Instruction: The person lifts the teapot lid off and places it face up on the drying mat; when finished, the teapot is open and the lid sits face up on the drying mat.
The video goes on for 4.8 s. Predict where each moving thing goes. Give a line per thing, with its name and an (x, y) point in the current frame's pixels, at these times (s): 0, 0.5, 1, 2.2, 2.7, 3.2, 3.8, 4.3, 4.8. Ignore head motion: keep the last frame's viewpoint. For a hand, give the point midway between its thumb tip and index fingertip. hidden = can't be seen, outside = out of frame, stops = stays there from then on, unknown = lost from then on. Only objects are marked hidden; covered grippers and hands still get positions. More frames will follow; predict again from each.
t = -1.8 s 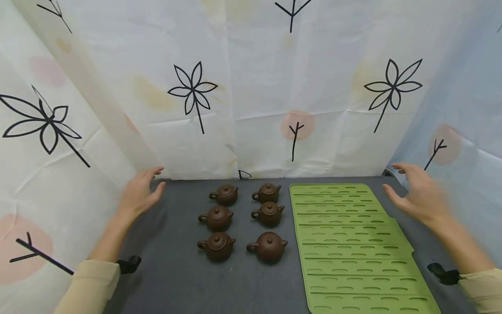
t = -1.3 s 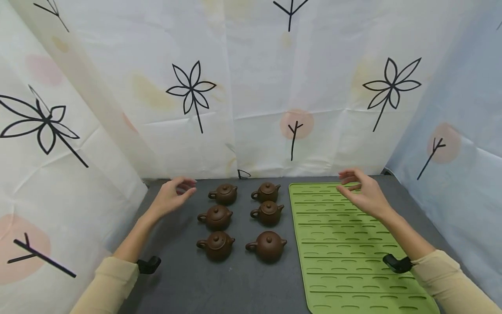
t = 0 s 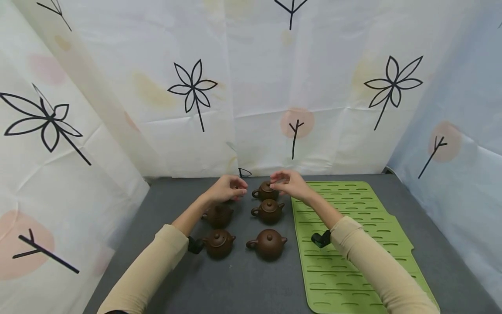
brown clay teapot lid: (267, 186) (267, 186) (268, 185) (268, 177) (282, 170) (295, 171) (317, 173) (329, 179) (337, 185)
left hand: (246, 191) (254, 191) (256, 191) (256, 191) (255, 192) stops
right hand: (269, 183) (267, 183) (266, 184) (269, 176) (284, 169) (295, 164) (316, 167) (329, 176) (336, 184)

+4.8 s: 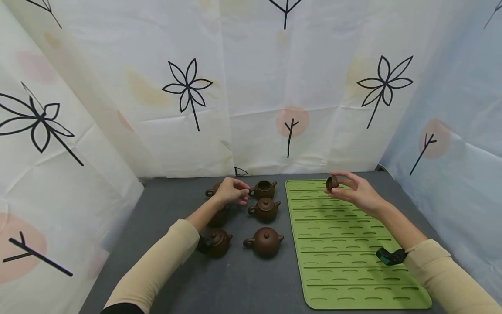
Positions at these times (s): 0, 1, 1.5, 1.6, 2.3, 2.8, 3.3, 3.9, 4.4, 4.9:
brown clay teapot lid: (332, 183) (352, 198) (365, 207) (365, 208) stops
left hand: (247, 192) (247, 191) (248, 192) (249, 192) (248, 192) (248, 194) (248, 200) (250, 208) stops
right hand: (331, 182) (353, 198) (366, 209) (367, 209) (368, 210) (368, 209) (349, 195) (294, 193) (267, 198) (263, 202)

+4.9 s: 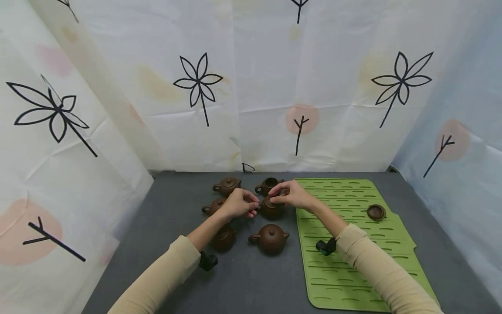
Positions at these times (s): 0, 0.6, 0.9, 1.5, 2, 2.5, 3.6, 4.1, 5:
brown clay teapot lid: (271, 201) (271, 201) (271, 202) (271, 202) (271, 201) (271, 198) (314, 187) (331, 194) (353, 194)
right hand: (270, 199) (271, 200) (270, 200) (270, 200) (270, 200) (272, 196) (312, 183) (330, 190) (347, 196)

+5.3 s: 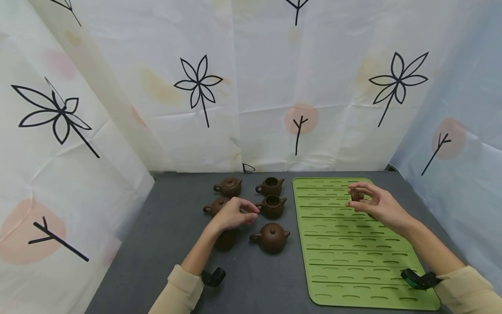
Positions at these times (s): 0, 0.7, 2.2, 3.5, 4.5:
brown clay teapot lid: (356, 195) (375, 215) (381, 226) stops
left hand: (256, 216) (255, 228) (255, 235) stops
right hand: (350, 196) (372, 215) (387, 224) (281, 224) (270, 233)

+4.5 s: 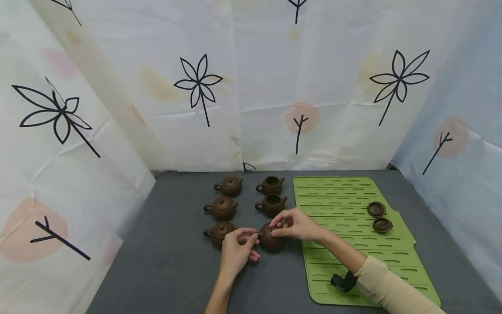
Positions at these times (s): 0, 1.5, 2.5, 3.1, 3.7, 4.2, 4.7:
brown clay teapot lid: (271, 229) (289, 211) (333, 206) (355, 200) (357, 204) (355, 209) (355, 209)
left hand: (257, 234) (258, 234) (258, 234) (256, 235) (257, 235) (257, 235) (244, 229)
right hand: (270, 232) (291, 211) (336, 203) (355, 198) (352, 205) stops

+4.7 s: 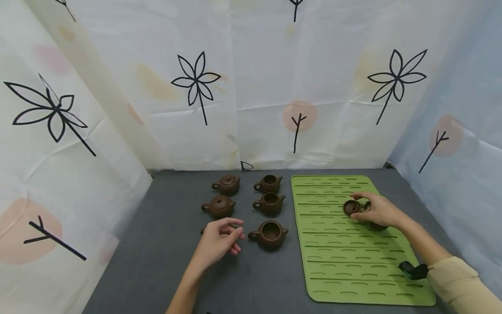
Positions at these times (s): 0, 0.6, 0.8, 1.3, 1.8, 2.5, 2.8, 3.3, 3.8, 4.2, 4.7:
brown clay teapot lid: (228, 180) (228, 180) (228, 180) (228, 180) (228, 180) (225, 180) (226, 180) (227, 179) (231, 161) (243, 151) (269, 155)
left hand: (242, 228) (213, 205) (207, 197) (210, 187) stops
right hand: (351, 207) (332, 189) (311, 183) (260, 176) (232, 174) (225, 178) (225, 179) (226, 176) (230, 159) (244, 149) (268, 151)

